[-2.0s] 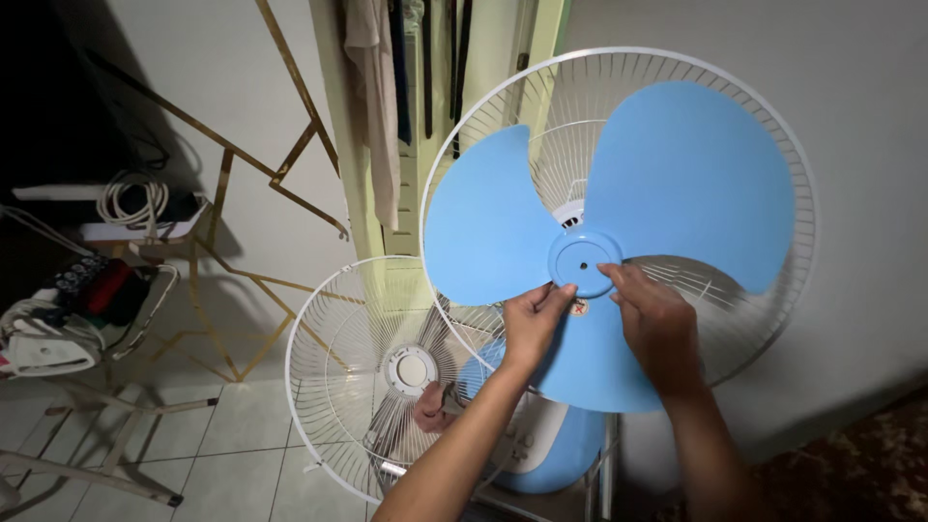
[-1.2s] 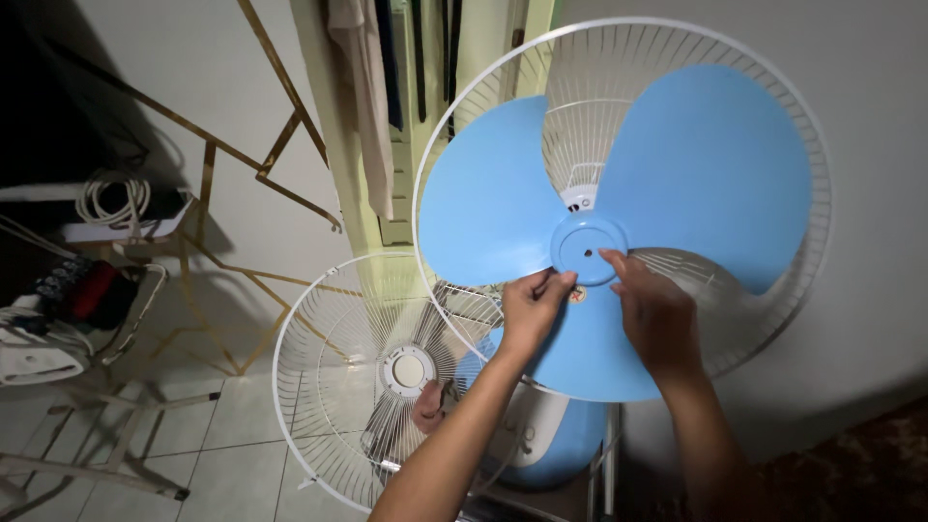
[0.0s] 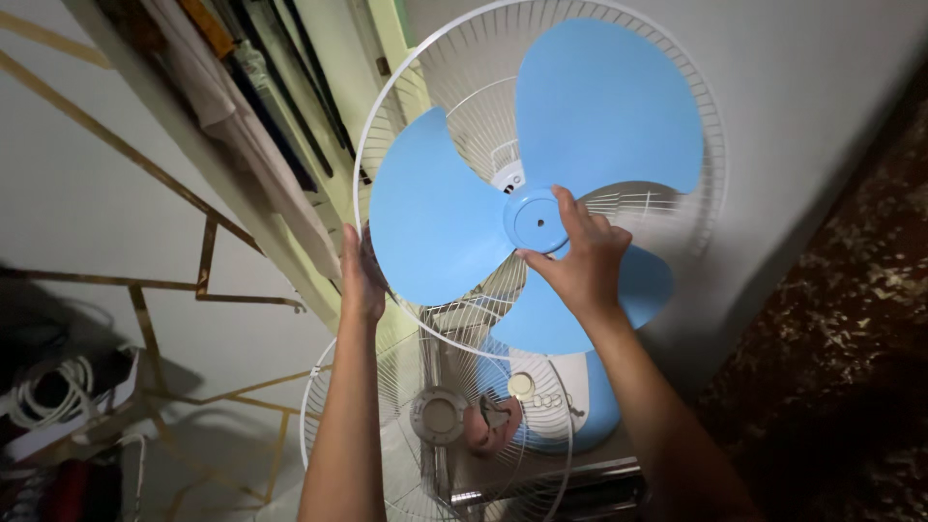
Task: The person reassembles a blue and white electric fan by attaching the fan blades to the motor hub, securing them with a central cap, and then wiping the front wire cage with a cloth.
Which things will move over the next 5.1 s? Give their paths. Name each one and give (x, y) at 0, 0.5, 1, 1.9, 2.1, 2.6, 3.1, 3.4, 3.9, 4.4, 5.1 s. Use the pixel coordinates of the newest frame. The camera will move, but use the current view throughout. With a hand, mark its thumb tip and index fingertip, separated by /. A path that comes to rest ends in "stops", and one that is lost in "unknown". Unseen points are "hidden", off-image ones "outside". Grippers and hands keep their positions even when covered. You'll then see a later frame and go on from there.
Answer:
left hand: (348, 232)/(380, 217) (374, 232)/(385, 224) (373, 235)/(386, 230) (383, 236)/(388, 228) (382, 235)/(391, 232) (390, 235)/(385, 221) (391, 240)/(390, 228) (391, 238)/(388, 226) (372, 241)/(371, 224) (483, 315)/(480, 296) (502, 254)/(521, 254)
right hand: (517, 260)/(557, 192) (520, 270)/(559, 202) (516, 274)/(554, 208) (515, 257)/(559, 190) (514, 255)/(561, 185) (520, 264)/(552, 195) (540, 226)/(574, 154) (548, 230)/(574, 163) (597, 214)/(580, 207) (584, 212)/(565, 207) (592, 212)/(584, 218)

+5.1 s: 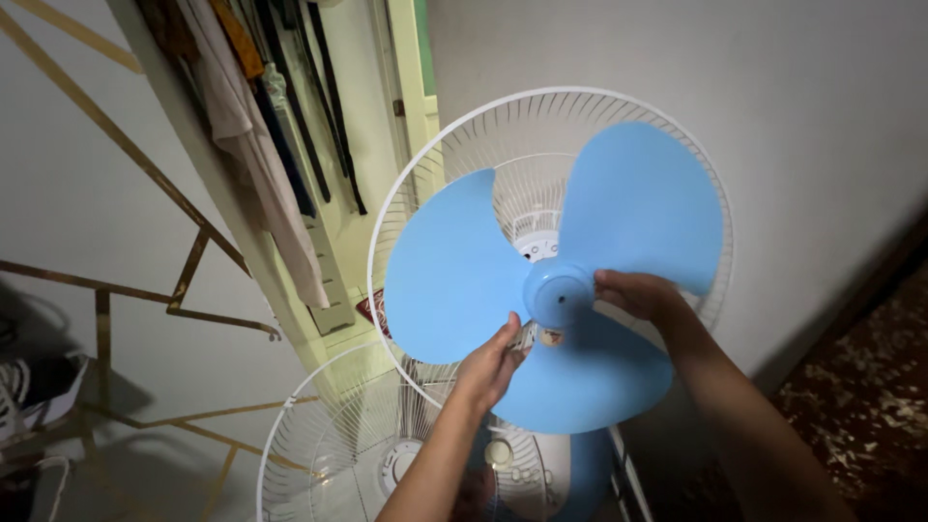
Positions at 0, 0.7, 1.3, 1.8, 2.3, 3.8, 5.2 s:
blue three-blade fan propeller: (560, 294) (557, 291) (555, 289) (572, 310) (506, 333) (450, 332) (487, 317)
blue and white fan body with rear cage: (545, 267) (545, 267) (546, 255) (551, 254) (565, 283) stops
white wire front cage: (406, 468) (406, 468) (406, 468) (406, 468) (406, 468) (406, 468) (417, 424)
left hand: (509, 313)/(525, 315) (521, 397)/(513, 367) (580, 275)/(538, 264) (589, 300)/(535, 286) (519, 333)/(466, 321) (458, 323)/(418, 321) (498, 314)/(451, 304)
right hand: (598, 281)/(588, 286) (644, 321)/(634, 307) (570, 93)/(571, 74) (568, 92)/(570, 91) (679, 144)/(683, 111) (618, 321)/(615, 312) outside/(461, 508)

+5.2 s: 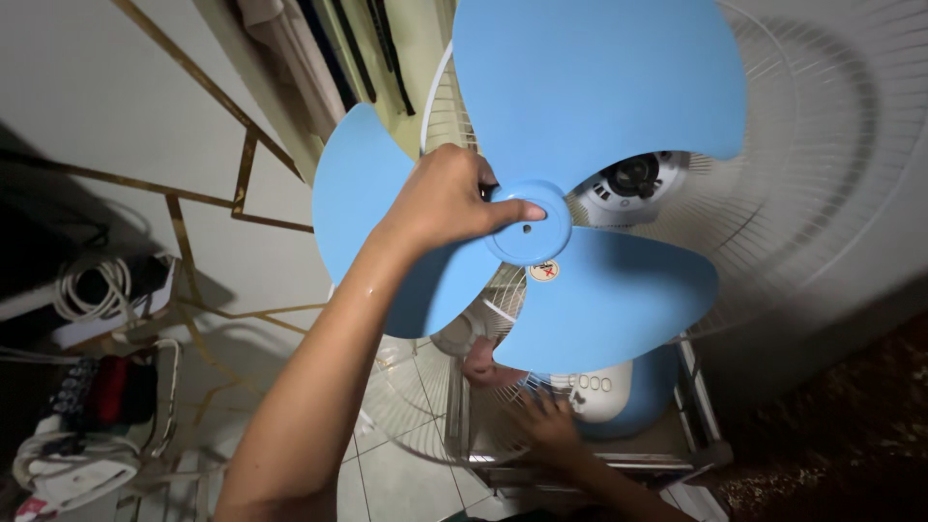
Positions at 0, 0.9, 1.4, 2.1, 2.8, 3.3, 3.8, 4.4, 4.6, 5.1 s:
blue three-blade fan propeller: (526, 225) (517, 242) (530, 253) (549, 264) (551, 283) (506, 271) (446, 249) (428, 219) (424, 220) (290, 269)
blue and white fan body with rear cage: (632, 174) (632, 174) (632, 174) (632, 174) (625, 163) (607, 155) stops
white wire front cage: (460, 331) (455, 320) (455, 327) (479, 341) (524, 355) (524, 355) (524, 355) (462, 313) stops
left hand: (536, 222)/(483, 211) (528, 235)/(472, 226) (544, 248)/(497, 233) (563, 259)/(503, 259) (555, 273)/(504, 300) (495, 254)/(474, 284) (435, 235)/(420, 267) (415, 201)/(391, 242) (410, 203)/(387, 244) (266, 266)/(256, 273)
right hand: (519, 448)/(504, 405) (523, 424)/(510, 386) (534, 425)/(509, 392) (552, 449)/(531, 401) (616, 429)/(590, 386) (626, 437)/(586, 387) (560, 439)/(524, 428) (533, 391)/(505, 372) (526, 421)/(508, 379) (512, 420)/(510, 376)

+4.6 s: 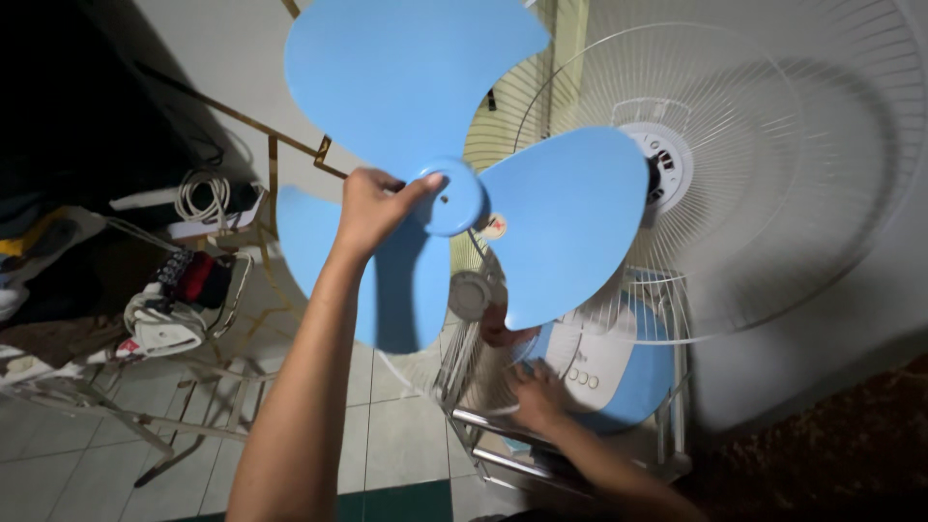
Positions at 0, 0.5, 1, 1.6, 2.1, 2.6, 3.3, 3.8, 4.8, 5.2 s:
blue three-blade fan propeller: (445, 197) (332, 215) (354, 259) (364, 190) (344, 195) (337, 212) (320, 220) (267, 204) (577, 282) (634, 313)
white wire front cage: (470, 294) (469, 288) (461, 283) (447, 265) (437, 273) (396, 306) stops
pink cloth: (506, 326) (506, 326) (506, 326) (506, 326) (497, 354) (532, 345) (534, 349) (525, 347) hidden hidden
left hand: (434, 179)/(409, 211) (311, 208)/(304, 212) (335, 256)/(345, 263) (342, 182)/(360, 191) (321, 189)/(335, 198) (315, 209)/(330, 215) (298, 215)/(310, 220) (239, 190)/(229, 231) (580, 268)/(535, 275) (636, 291)/(633, 264)
right hand: (514, 414)/(509, 371) (501, 409)/(511, 369) (495, 408)/(507, 367) (457, 404)/(466, 362) (455, 413)/(461, 366) (512, 417)/(511, 368) (515, 426)/(512, 371) (514, 401)/(512, 364) (616, 345)/(638, 280) (622, 363)/(635, 285)

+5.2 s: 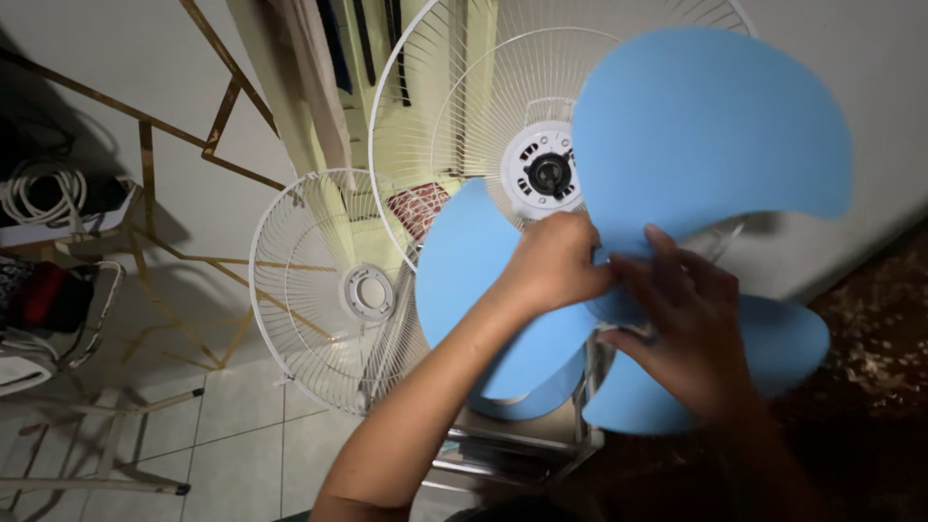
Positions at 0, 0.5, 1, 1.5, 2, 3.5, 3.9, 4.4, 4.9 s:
blue three-blade fan propeller: (621, 287) (669, 296) (698, 177) (704, 10) (672, 38) (592, 236) (551, 241) (499, 249) (519, 244)
left hand: (626, 266)/(618, 242) (567, 258)/(547, 233) (497, 261)/(505, 260) (573, 221)/(554, 197) (567, 217)/(568, 198) (590, 291)/(606, 273) (557, 280)/(566, 266) (508, 280)/(523, 277) (526, 279)/(533, 272)
right hand: (607, 334)/(624, 261) (653, 331)/(683, 258) (676, 218)/(741, 140) (685, 96)/(716, 5) (659, 119)/outside (584, 278)/(618, 197) (622, 277)/(617, 230) (690, 272)/(678, 236) (709, 262)/(672, 257)

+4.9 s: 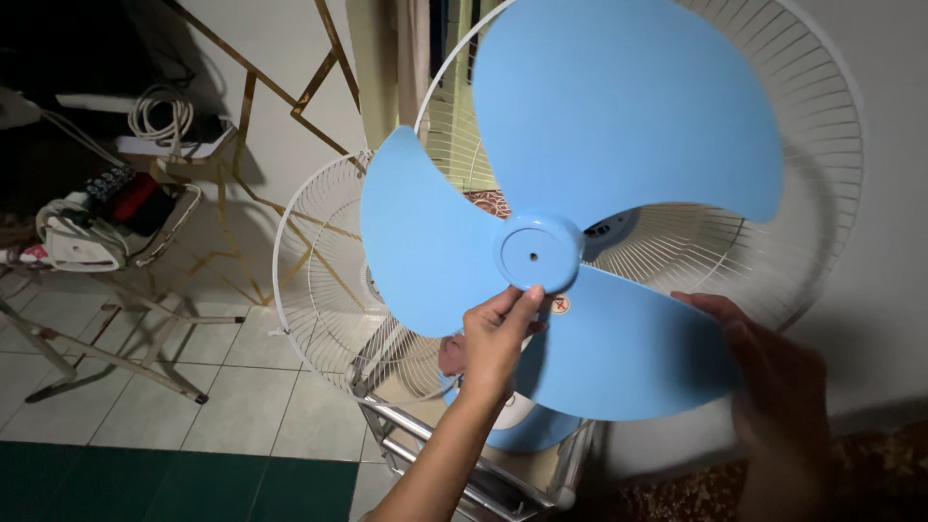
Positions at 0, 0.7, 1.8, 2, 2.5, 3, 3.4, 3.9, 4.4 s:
blue three-blade fan propeller: (536, 255) (565, 256) (526, 246) (530, 243) (534, 243) (548, 243) stops
left hand: (534, 292)/(546, 288) (553, 288)/(557, 295) (521, 276)/(531, 287) (523, 275)/(535, 283) (527, 276)/(542, 284) (538, 272)/(547, 285) stops
right hand: (733, 325)/(696, 311) (698, 317)/(672, 311) (664, 233)/(657, 221) (652, 232)/(651, 213) (604, 227)/(595, 219) (601, 228)/(601, 225) (602, 233)/(600, 243) (604, 230)/(604, 236) (598, 214)/(597, 221)

